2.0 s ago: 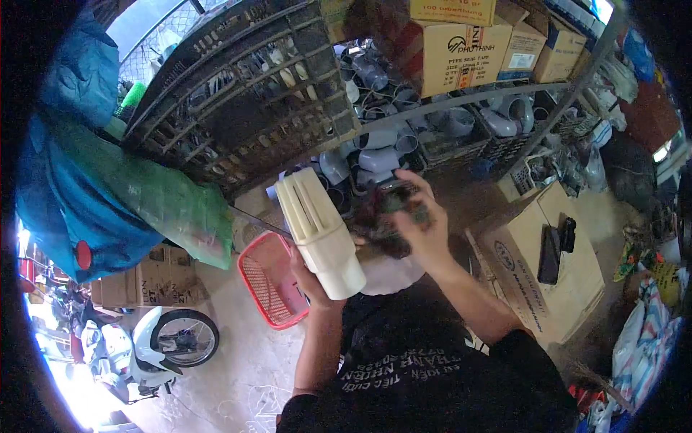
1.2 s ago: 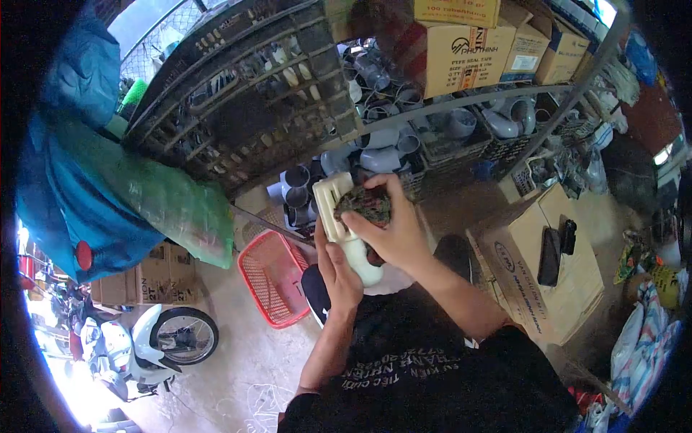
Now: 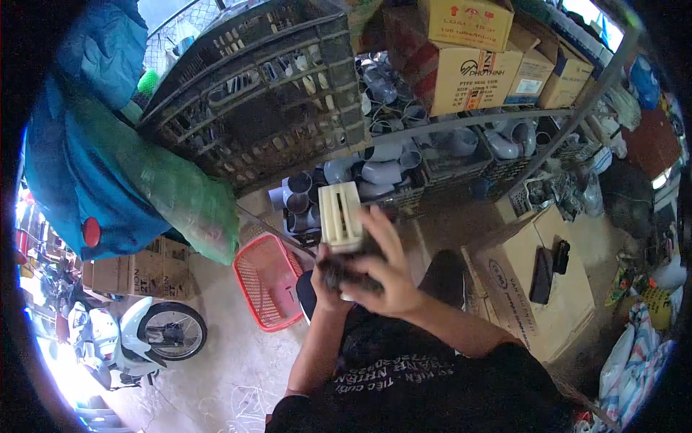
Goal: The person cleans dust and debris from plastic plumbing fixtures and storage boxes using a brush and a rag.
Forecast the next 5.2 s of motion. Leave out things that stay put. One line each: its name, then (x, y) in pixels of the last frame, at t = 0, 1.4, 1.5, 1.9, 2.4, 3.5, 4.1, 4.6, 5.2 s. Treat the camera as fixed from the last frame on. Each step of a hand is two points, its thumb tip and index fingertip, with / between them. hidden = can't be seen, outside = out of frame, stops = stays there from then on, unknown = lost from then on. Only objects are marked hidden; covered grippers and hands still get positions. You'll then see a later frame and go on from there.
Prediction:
large cream plastic foot valve: (343, 233) (349, 245) (351, 242) (355, 238) (360, 226) (337, 228) (326, 233) (317, 233) (323, 275)
dark patterned rag: (351, 272) (397, 237) (400, 236) (385, 268) (368, 272) (410, 257) (394, 270) (397, 263) (414, 275)
left hand: (320, 251)/(348, 227) (301, 253)/(368, 235) (305, 251)/(367, 234) (313, 245)/(353, 221) (327, 236)/(352, 219) (298, 227)/(333, 206) (311, 245)/(332, 215) (317, 254)/(323, 218) (359, 299)/(341, 246)
right hand: (348, 270)/(357, 253) (385, 234)/(394, 221) (389, 230)/(397, 216) (374, 278)/(388, 265) (366, 281)/(373, 269) (426, 241)/(426, 222) (397, 297)/(385, 242) (402, 268)/(406, 243) (382, 279)/(387, 235)

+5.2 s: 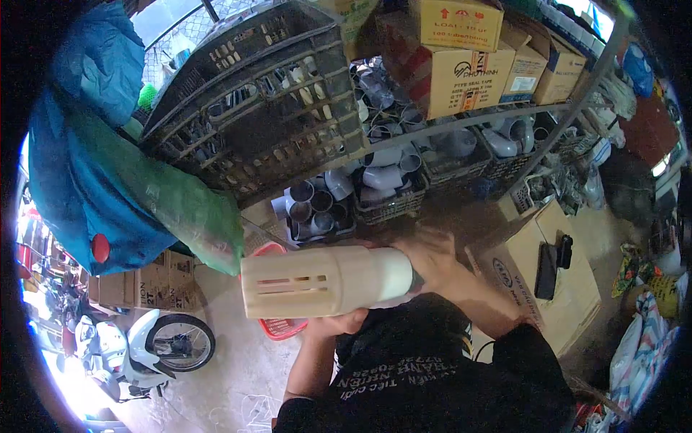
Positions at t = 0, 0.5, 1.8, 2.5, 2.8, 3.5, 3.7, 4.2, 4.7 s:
large cream plastic foot valve: (328, 281) (330, 249) (325, 231) (313, 226) (317, 227) (326, 233) (341, 262) (335, 262) (315, 252)
dark patterned rag: (416, 278) (404, 258) (384, 257) (402, 256) (358, 243) (383, 202) (373, 201) (385, 207) (357, 256)
left hand: (364, 304)/(344, 253) (335, 269)/(325, 218) (320, 236)/(330, 207) (310, 232)/(319, 207) (335, 232)/(328, 216) (348, 241)/(332, 226) (366, 271)/(312, 223) (352, 273)/(327, 240) (336, 257)/(321, 239)
right hand: (385, 283)/(388, 240) (388, 265)/(392, 240) (380, 266)/(381, 241) (405, 227)/(388, 237) (365, 243)/(376, 211) (371, 215)/(387, 186) (368, 202)/(366, 190) (373, 233)/(384, 197) (357, 274)/(372, 232)

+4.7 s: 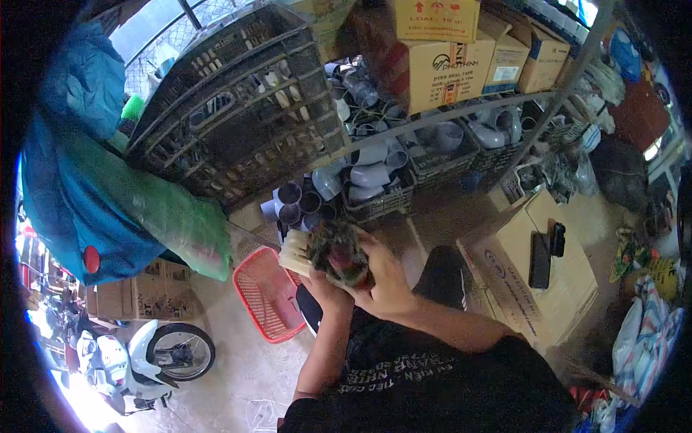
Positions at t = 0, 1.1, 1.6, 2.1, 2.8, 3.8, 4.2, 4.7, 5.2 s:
large cream plastic foot valve: (301, 253) (275, 252) (282, 264) (299, 266) (311, 262) (321, 242) (319, 237) (325, 218) (307, 224)
dark patterned rag: (339, 254) (371, 253) (311, 246) (343, 244) (371, 237) (393, 239) (380, 257) (389, 236) (364, 260)
left hand: (320, 257)/(306, 240) (230, 259)/(262, 220) (280, 282)/(283, 233) (273, 278)/(280, 234) (257, 267)/(291, 228) (313, 249)/(311, 215) (317, 242)/(316, 220) (317, 238)/(325, 219) (313, 245)/(316, 209)
right hand: (341, 273)/(353, 229) (371, 265)/(368, 244) (315, 262)/(322, 219) (333, 255)/(340, 225) (382, 250)/(362, 233) (370, 250)/(372, 222) (372, 262)/(368, 226) (368, 244)/(370, 222) (350, 241)/(349, 216)

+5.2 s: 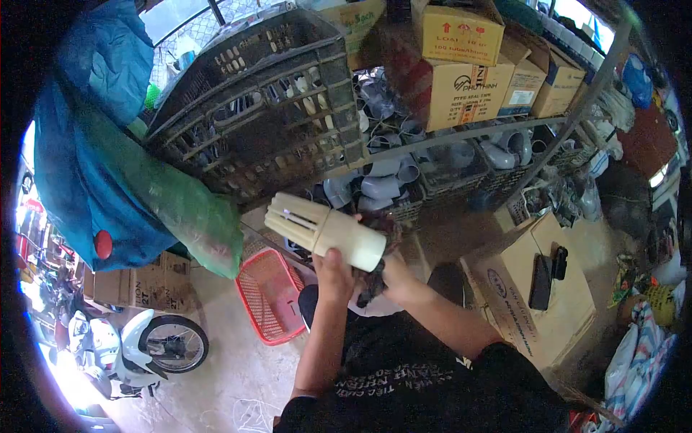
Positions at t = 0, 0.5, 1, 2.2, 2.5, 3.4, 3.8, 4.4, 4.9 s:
large cream plastic foot valve: (324, 231) (322, 218) (326, 225) (356, 249) (354, 235) (363, 227) (385, 249) (361, 222) (337, 216)
dark patterned rag: (375, 271) (349, 248) (355, 287) (376, 224) (386, 244) (396, 241) (420, 186) (397, 262) (392, 260)
left hand: (330, 252)/(333, 216) (322, 244)/(329, 225) (306, 243)/(338, 226) (335, 250)/(354, 224) (330, 253)/(360, 227) (330, 227)/(371, 211) (357, 255)/(379, 233) (331, 221)/(359, 210) (309, 222)/(333, 211)
right hand: (363, 251)/(364, 226) (349, 272)/(354, 223) (346, 288)/(363, 273) (363, 244)/(357, 203) (374, 256)/(364, 222) (410, 257)/(393, 218) (398, 195)/(411, 190) (384, 268)/(404, 255) (391, 272)/(401, 262)

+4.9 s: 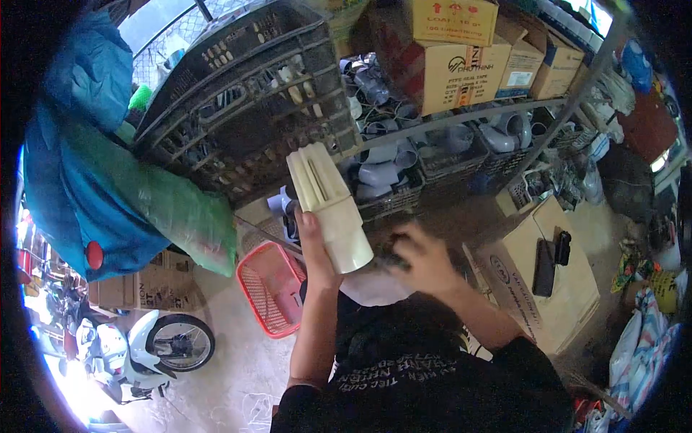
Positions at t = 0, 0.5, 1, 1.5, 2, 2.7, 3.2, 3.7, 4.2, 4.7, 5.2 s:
large cream plastic foot valve: (330, 208) (329, 212) (321, 202) (320, 206) (315, 217) (344, 225) (354, 224) (367, 253) (363, 261) (360, 257) (351, 261)
dark patterned rag: (389, 251) (368, 225) (358, 250) (389, 235) (388, 239) (381, 266) (372, 247) (399, 210) (393, 223) (389, 210) (397, 230)
left hand: (301, 215)/(326, 202) (303, 224)/(329, 206) (299, 220)/(305, 198) (293, 221)/(325, 195) (282, 229)/(321, 199) (303, 231)/(339, 206) (336, 247)/(351, 216) (379, 272)/(352, 229) (383, 285)/(358, 229) (350, 273)/(339, 224) (326, 283)/(358, 241)
right hand: (388, 263)/(398, 253) (361, 234)/(376, 219) (363, 242)/(377, 227) (371, 244)/(388, 229) (371, 245)/(387, 227) (368, 272)/(381, 250) (366, 256)/(380, 235) (376, 226)/(402, 209) (376, 236)/(394, 207) (370, 231)/(381, 206) (381, 235)/(396, 224)

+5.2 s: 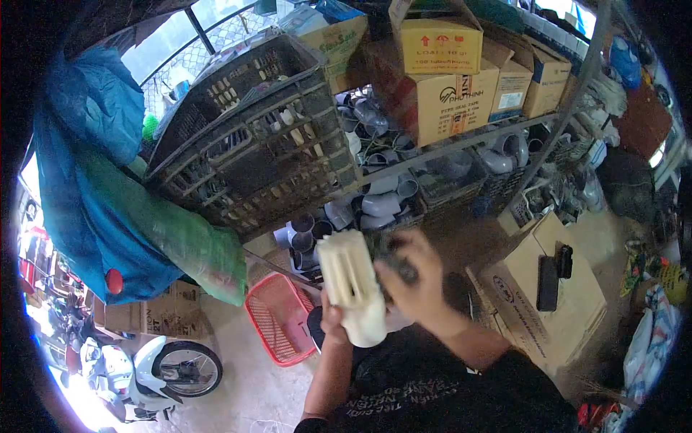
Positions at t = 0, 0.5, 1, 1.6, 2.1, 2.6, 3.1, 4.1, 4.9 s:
large cream plastic foot valve: (354, 290) (350, 266) (327, 264) (339, 273) (310, 257) (334, 269) (227, 144) hidden hidden
dark patterned rag: (395, 261) (385, 286) (365, 309) (371, 241) (362, 296) (381, 312) (391, 316) (410, 292) (398, 212)
left hand: (331, 311)/(360, 272) (324, 271)/(339, 247) (305, 280)/(331, 254) (298, 274)/(320, 244) (275, 263)/(305, 236) (311, 277)/(319, 251) (197, 136)/(219, 128) (284, 108)/(284, 103) (335, 226)/(297, 211)
right hand: (380, 266)/(393, 256) (370, 302)/(382, 285) (359, 320)/(364, 301) (355, 267)/(377, 259) (350, 305)/(355, 287) (370, 320)/(360, 298) (392, 334)/(379, 312) (407, 307)/(405, 284) (419, 200)/(395, 188)

